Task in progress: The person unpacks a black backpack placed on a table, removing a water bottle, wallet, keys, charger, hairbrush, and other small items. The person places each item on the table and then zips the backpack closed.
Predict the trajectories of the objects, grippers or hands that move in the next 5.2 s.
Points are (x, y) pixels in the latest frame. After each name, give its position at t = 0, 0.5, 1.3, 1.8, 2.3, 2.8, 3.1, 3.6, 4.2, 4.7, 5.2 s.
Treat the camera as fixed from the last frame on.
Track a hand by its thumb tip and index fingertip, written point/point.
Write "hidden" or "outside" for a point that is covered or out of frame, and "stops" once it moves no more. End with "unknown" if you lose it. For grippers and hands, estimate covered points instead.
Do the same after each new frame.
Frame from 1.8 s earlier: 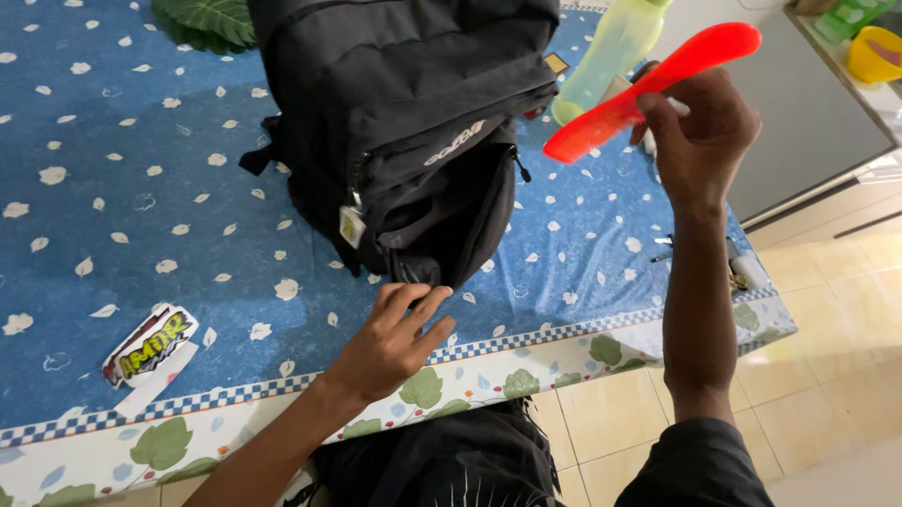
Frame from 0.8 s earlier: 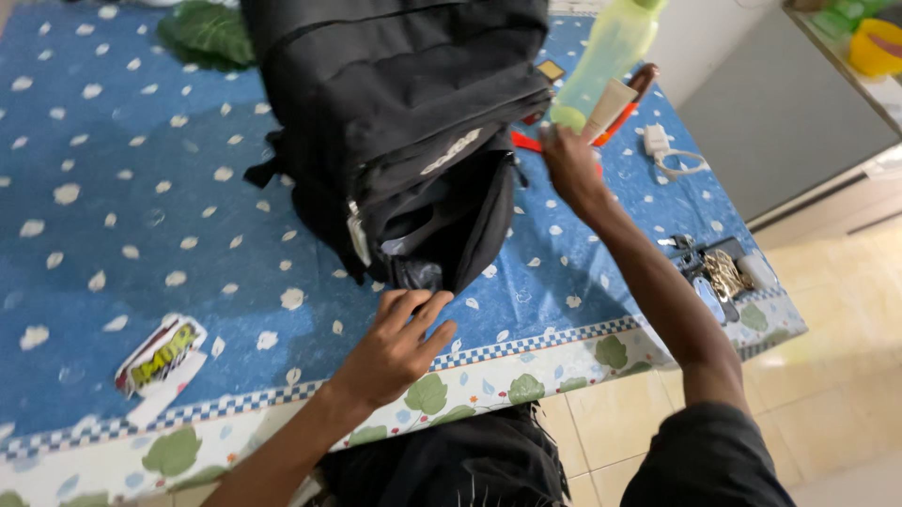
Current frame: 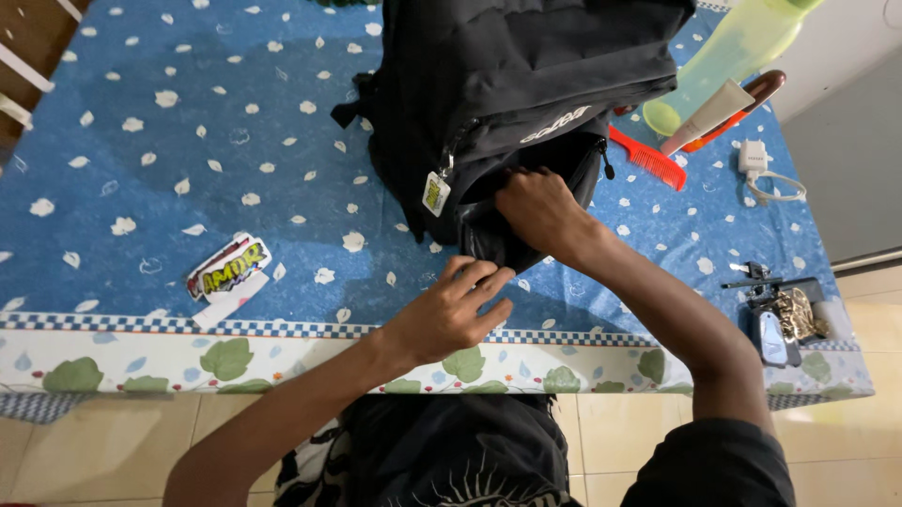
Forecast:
black backpack: (514, 101) (514, 101) (514, 101) (514, 101) (514, 101) (521, 94) (506, 79) (519, 62) (510, 65) (508, 58) (506, 49)
translucent white comb: hidden hidden (661, 136) (636, 155) (644, 176) stops
left hand: (493, 311)/(501, 300) (491, 312)/(501, 302) (487, 304)/(501, 296) (496, 307)/(505, 303) (497, 311)/(503, 305) (518, 269)/(527, 236) (537, 261)/(538, 243) (590, 220)/(585, 188) (612, 158)/(610, 162) (623, 168)/(629, 165) (616, 148)/(620, 147)
right hand: (518, 207)/(518, 205) (523, 203)/(523, 199) (688, 153)/(687, 138) (644, 166)/(643, 158) (592, 224)/(562, 209) (599, 224)/(589, 232) (588, 215)/(595, 185) (630, 152)/(641, 132) (652, 177)/(654, 166) (622, 170)/(628, 138) (604, 161)/(622, 153)

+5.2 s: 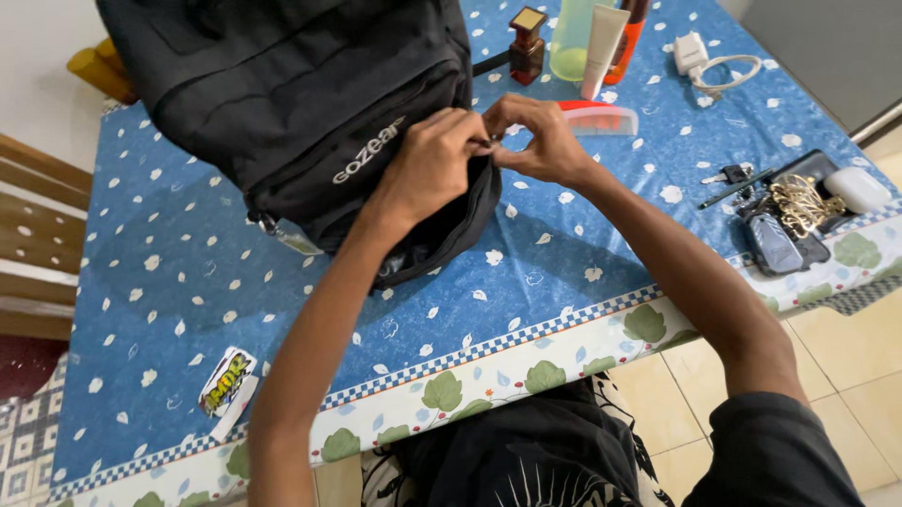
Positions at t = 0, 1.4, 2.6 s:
black backpack: (324, 115) (332, 121) (318, 143)
left hand: (477, 140)/(476, 139) (356, 193)/(360, 198) (281, 267)/(286, 272)
right hand: (489, 149)/(499, 134) (498, 146)/(501, 122) (349, 228)/(346, 221)

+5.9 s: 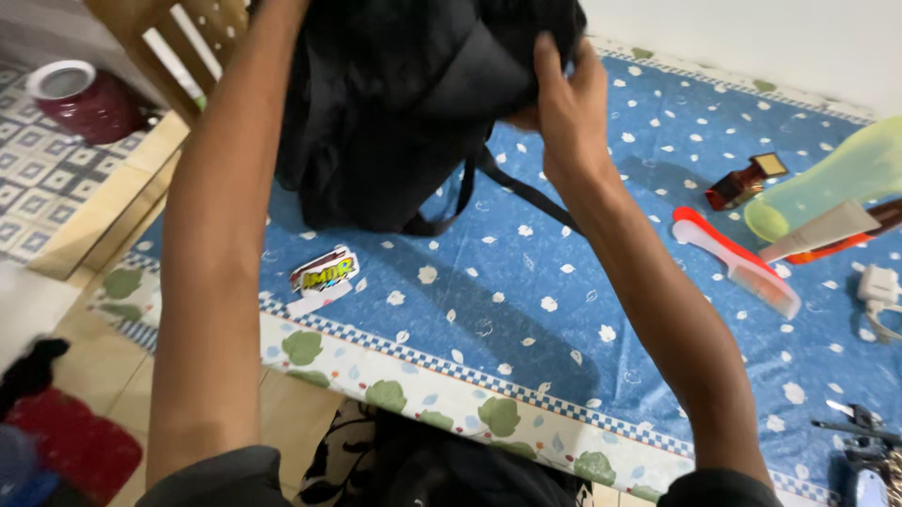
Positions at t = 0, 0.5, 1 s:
black backpack: (416, 92) (483, 139) (492, 143)
right hand: (545, 41)/(538, 38) (584, 222)/(574, 214) (696, 148)/(704, 174)

